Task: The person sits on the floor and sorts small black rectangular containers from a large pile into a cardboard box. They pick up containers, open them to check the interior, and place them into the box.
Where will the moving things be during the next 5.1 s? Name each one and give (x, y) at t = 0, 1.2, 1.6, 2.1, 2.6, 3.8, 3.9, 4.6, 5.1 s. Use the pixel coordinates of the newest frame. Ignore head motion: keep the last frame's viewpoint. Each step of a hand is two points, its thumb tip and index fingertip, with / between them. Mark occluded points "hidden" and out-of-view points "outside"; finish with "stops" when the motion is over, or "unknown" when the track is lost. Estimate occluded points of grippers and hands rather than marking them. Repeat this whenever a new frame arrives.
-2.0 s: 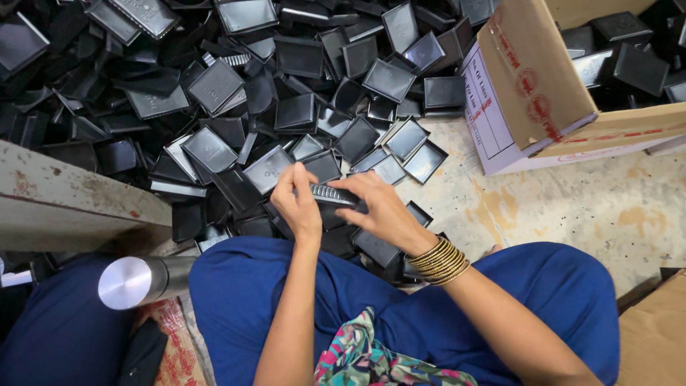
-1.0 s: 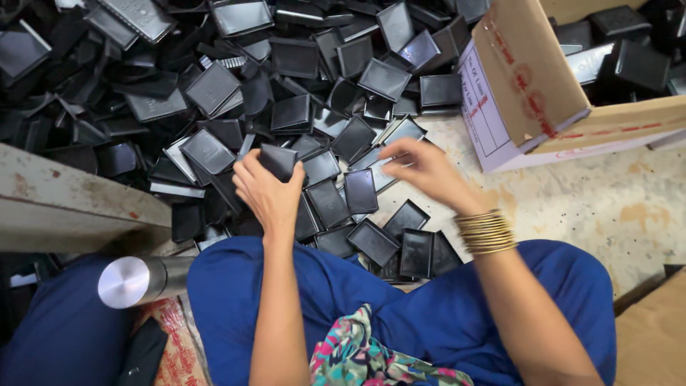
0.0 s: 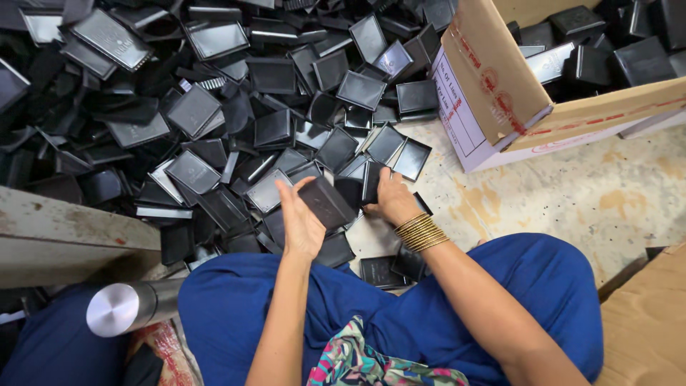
black ribbed case half: (326, 203) (310, 212) (303, 222) (330, 194) hidden hidden hidden hidden hidden
black case lid: (373, 182) (314, 211) (301, 223) (326, 197) hidden hidden hidden hidden hidden
black ribbed case half: hidden hidden hidden hidden hidden hidden hidden (351, 231) (309, 221)
left hand: (287, 187)/(310, 185) (293, 197)/(308, 176) (263, 199)/(284, 207) (238, 203)/(278, 196) (250, 195)/(271, 187) (284, 188)/(292, 187) (299, 196)/(310, 205) (338, 209)/(333, 200) (287, 195)/(306, 183)
right hand: (362, 209)/(383, 174) (313, 232)/(316, 177) (316, 240)/(307, 211) (351, 218)/(354, 192) (390, 71)/(413, 30) (406, 254)/(418, 223) (404, 271)/(409, 243) (362, 225)/(369, 218) (368, 201)/(379, 177)

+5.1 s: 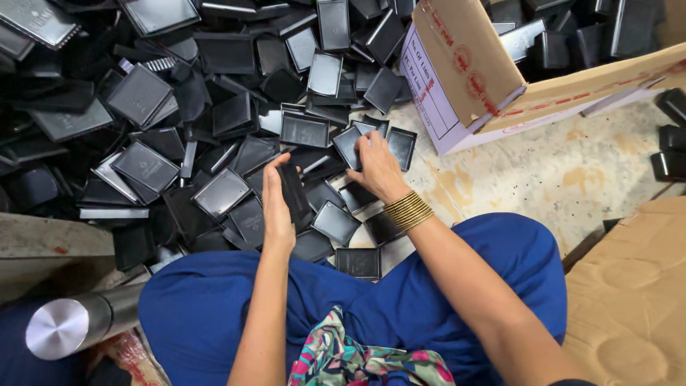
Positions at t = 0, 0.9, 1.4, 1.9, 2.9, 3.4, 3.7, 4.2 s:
black case lid: (353, 147) (302, 181) (293, 180) (287, 203) hidden hidden hidden hidden
black ribbed case half: hidden hidden hidden hidden (273, 155) (256, 168) (295, 171) (290, 180)
black case lid: hidden hidden hidden hidden hidden (321, 185) (305, 161) (305, 181)
left hand: (269, 168)/(287, 156) (265, 167)/(284, 149) (245, 172)/(265, 150) (229, 175)/(269, 196) (276, 163)/(259, 145) (227, 172)/(242, 152) (266, 163)/(278, 145) (269, 163)/(281, 141)
right hand: (350, 172)/(360, 147) (306, 211)/(304, 162) (303, 204)/(308, 165) (302, 226)/(298, 204) (321, 196)/(300, 181) (314, 198)/(318, 173) (313, 186)/(327, 176) (303, 200)/(308, 146)

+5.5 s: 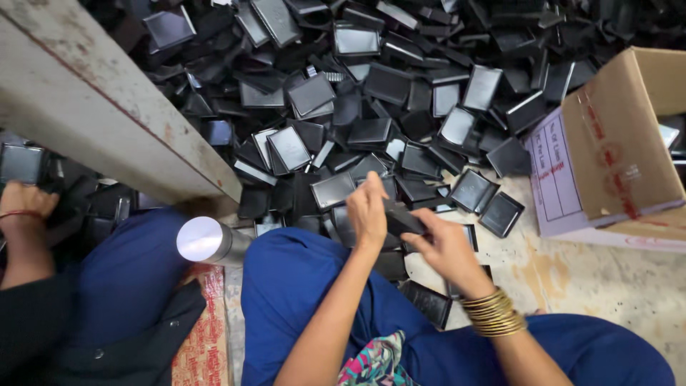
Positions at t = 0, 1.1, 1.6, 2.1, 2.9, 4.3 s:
left hand: (369, 174)/(382, 196) (350, 95)/(329, 44) (402, 175)/(403, 166) (352, 106)/(325, 94) (407, 309)/(396, 289) (365, 198)/(370, 186)
right hand: (404, 237)/(408, 217) (402, 266)/(402, 212) (410, 266)/(409, 221) (404, 266)/(406, 233) (429, 324)/(437, 308) (431, 229)/(436, 223)

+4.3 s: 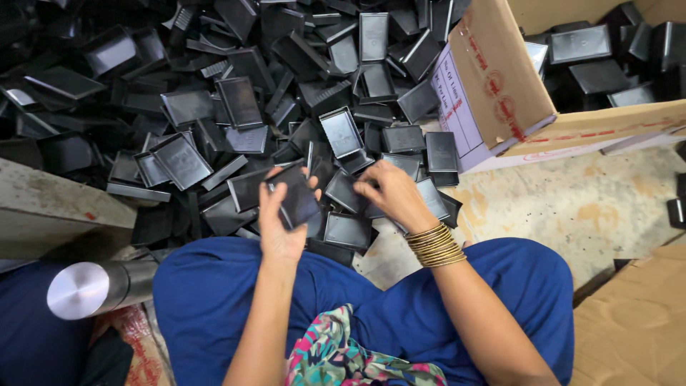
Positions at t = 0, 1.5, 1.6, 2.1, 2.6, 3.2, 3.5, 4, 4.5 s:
black ribbed case half: (294, 196) (309, 198) (307, 198) (300, 223) (499, 77) hidden hidden hidden hidden
black case lid: (346, 192) (319, 195) (317, 195) (302, 220) (501, 76) hidden hidden hidden hidden
black ribbed case half: hidden hidden hidden hidden (203, 151) (203, 163) (273, 196) (306, 190) (318, 198)
black case lid: hidden hidden hidden hidden hidden (340, 199) (333, 182) (314, 183) (338, 188)
left hand: (277, 182)/(281, 168) (281, 187)/(301, 164) (282, 188)/(302, 165) (251, 192)/(281, 209) (221, 153)/(192, 143) (191, 173)/(188, 163) (279, 201)/(266, 178) (285, 175)/(300, 157) (289, 179)/(308, 159)
right hand: (355, 195)/(360, 188) (313, 231)/(318, 179) (312, 232)/(317, 180) (310, 244)/(305, 215) (499, 117)/(477, 80) (346, 205)/(340, 177) (366, 166)/(369, 156) (322, 207)/(326, 199) (330, 197)/(345, 174)

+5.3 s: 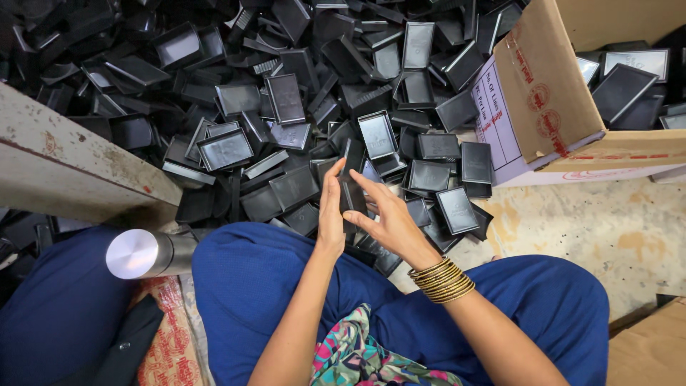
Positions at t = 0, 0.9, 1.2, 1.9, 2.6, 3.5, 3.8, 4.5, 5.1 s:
black ribbed case half: (348, 200) (343, 197) (328, 211) hidden hidden hidden hidden hidden hidden
black case lid: (355, 197) (346, 195) (330, 209) hidden hidden hidden hidden hidden hidden
black plastic case: hidden hidden hidden hidden (361, 163) hidden hidden (313, 194) (317, 187)
left hand: (329, 177)/(345, 160) (303, 177)/(326, 160) (284, 175)/(310, 200) (284, 176)/(279, 164) (287, 182)/(286, 181) unknown
right hand: (346, 218)/(353, 170) (353, 218)/(362, 166) (339, 237)/(336, 209) (405, 171)/(405, 160) (339, 218)/(347, 193) (347, 181)/(352, 167) (321, 191)/(324, 173) (325, 229)/(328, 183) (322, 221)/(327, 180)

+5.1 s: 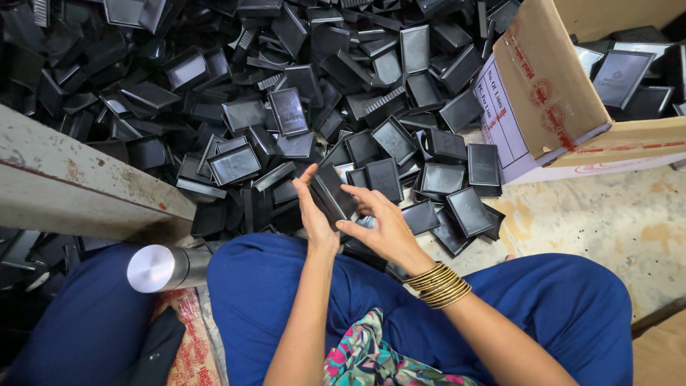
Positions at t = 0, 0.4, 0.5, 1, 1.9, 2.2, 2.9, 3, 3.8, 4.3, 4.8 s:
black plastic case: (333, 195) (328, 201) (327, 200) (333, 217) hidden hidden hidden hidden hidden hidden hidden
black ribbed case half: (379, 106) (379, 106) (379, 106) (379, 106) (379, 106) (368, 105) (300, 187) (306, 190) (334, 191) stops
black case lid: (384, 181) (384, 181) (384, 181) (384, 181) (384, 181) (384, 181) (385, 178) (383, 175) (359, 164) (344, 185) (341, 188)
left hand: (291, 184)/(312, 167) (287, 185)/(307, 167) (287, 185)/(308, 166) (282, 184)/(312, 202) (282, 182)/(305, 174) (286, 174)/(302, 175) (275, 178)/(282, 157) (273, 178)/(284, 158) (313, 173)/(334, 157) (310, 173)/(327, 155) (298, 177)/(316, 165)
right hand: (340, 228)/(343, 187) (339, 235)/(340, 194) (338, 236)/(340, 195) (341, 237)/(340, 206) (444, 129)/(452, 97) (398, 111)/(389, 91) (353, 211)/(365, 196) (355, 207)/(365, 196) (355, 201)/(368, 155) (344, 216)/(348, 171) (345, 210)/(351, 180)

